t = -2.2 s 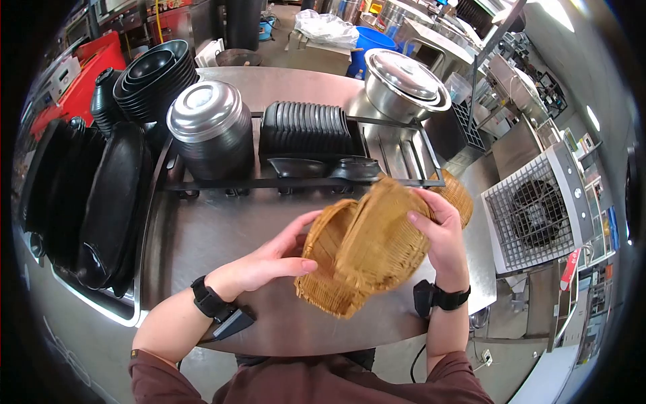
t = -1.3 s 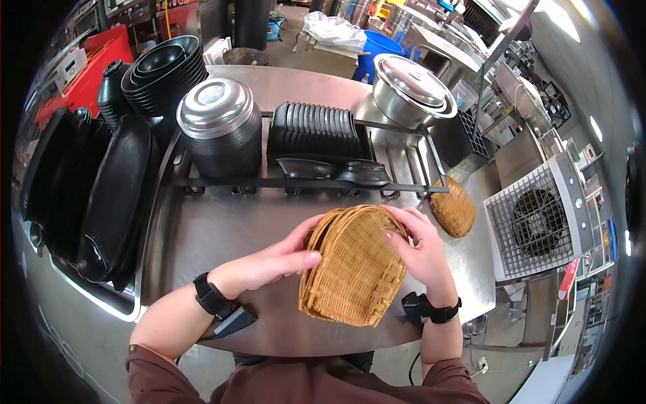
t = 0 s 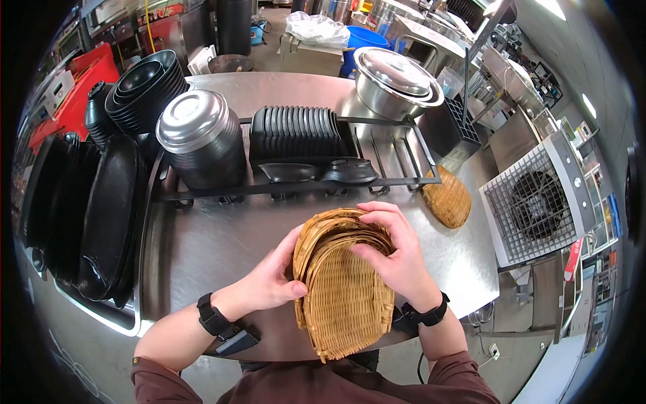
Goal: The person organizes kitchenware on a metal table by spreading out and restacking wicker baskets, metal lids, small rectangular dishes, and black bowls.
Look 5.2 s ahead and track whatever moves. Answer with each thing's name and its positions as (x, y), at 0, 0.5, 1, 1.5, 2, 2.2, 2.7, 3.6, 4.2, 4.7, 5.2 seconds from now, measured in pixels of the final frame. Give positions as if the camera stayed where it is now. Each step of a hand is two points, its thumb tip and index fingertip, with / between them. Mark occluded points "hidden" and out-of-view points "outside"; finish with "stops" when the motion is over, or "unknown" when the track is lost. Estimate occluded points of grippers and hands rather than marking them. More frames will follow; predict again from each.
stack of wicker baskets: (341, 281) (342, 277) (342, 277) (341, 281) (337, 281) (338, 279) (340, 275) (346, 264) (348, 253) (316, 209) (359, 249)
wicker basket: (348, 298) (352, 293) (356, 291) (355, 300) (347, 303) (347, 302) (343, 292) (358, 269) (367, 258) (318, 204) (367, 237)
left hand: (310, 294)/(318, 221) (317, 312)/(314, 214) (305, 313)/(320, 223) (315, 322)/(321, 225) (310, 317)/(318, 222) (306, 304)/(313, 219) (307, 257)/(311, 216) (309, 266)/(321, 227) (291, 249)/(317, 224) (298, 294)/(277, 215) (295, 272)/(322, 243)
right hand: (352, 249)/(362, 224) (352, 243)/(375, 222) (358, 241)/(386, 218) (347, 256)/(347, 221) (341, 255)/(350, 214) (339, 253)/(349, 218) (360, 247)/(369, 217) (378, 225)/(383, 208) (378, 226)/(372, 205) (392, 277)/(396, 205) (359, 327)/(354, 312)

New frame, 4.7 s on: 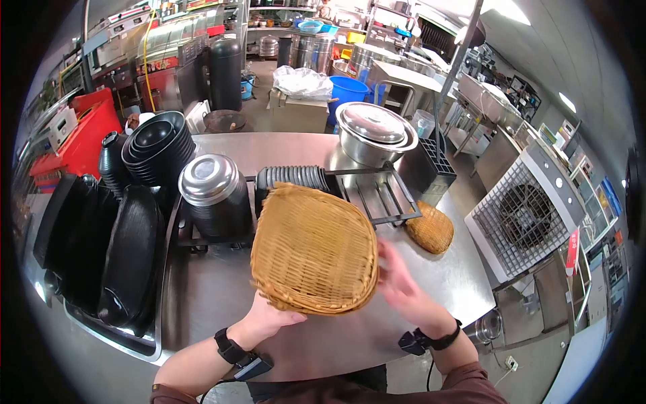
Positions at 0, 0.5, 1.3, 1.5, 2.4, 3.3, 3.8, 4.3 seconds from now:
stack of wicker baskets: (314, 249) (352, 278) (382, 179) (379, 182) (374, 188) stops
wicker basket: (315, 245) (359, 269) (388, 169) (384, 172) (379, 176) (379, 176) hidden hidden
wicker basket: (429, 227) (429, 227) (429, 227) (429, 227) (424, 227) (407, 161) (377, 173) (377, 173)
left hand: (305, 314)/(283, 255) (301, 295)/(321, 275) (310, 281)/(336, 286) (308, 277)/(337, 287) (308, 275)/(336, 288) (309, 276)/(334, 290) (318, 282)/(338, 289) (308, 270)/(315, 248)
right hand: (376, 289)/(375, 237) (357, 336)/(351, 323) (386, 218)/(374, 190) (382, 220)/(371, 194) (420, 246)/(433, 215) (424, 155)/(424, 151) (363, 227)/(357, 221) (350, 247)/(342, 244)

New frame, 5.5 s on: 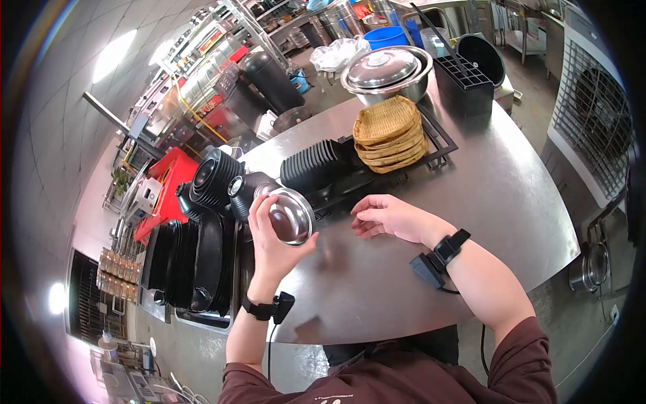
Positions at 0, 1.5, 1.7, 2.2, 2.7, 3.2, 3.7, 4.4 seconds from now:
stack of metal lids: (288, 215) (329, 238) (329, 238) (329, 238) (369, 223) (378, 222) stops
round metal lid: hidden (277, 253) (277, 253) (293, 254) (322, 244) (329, 244) stops
round metal lid: hidden (283, 193) (348, 216) (378, 215) (423, 203) stops
left hand: (310, 236)/(274, 196) (282, 218)/(278, 208) (331, 236)/(325, 213) (317, 275)/(296, 239) (314, 248)/(303, 223) (308, 178)/(286, 156) (313, 184)/(288, 156) (304, 183)/(283, 153)
right hand: (361, 214)/(354, 216) (381, 188)/(383, 187) (383, 176)/(382, 181) (361, 223)/(360, 206) (370, 224)/(375, 197) (376, 192)/(375, 187) (316, 170)/(324, 134) (315, 170)/(325, 126)

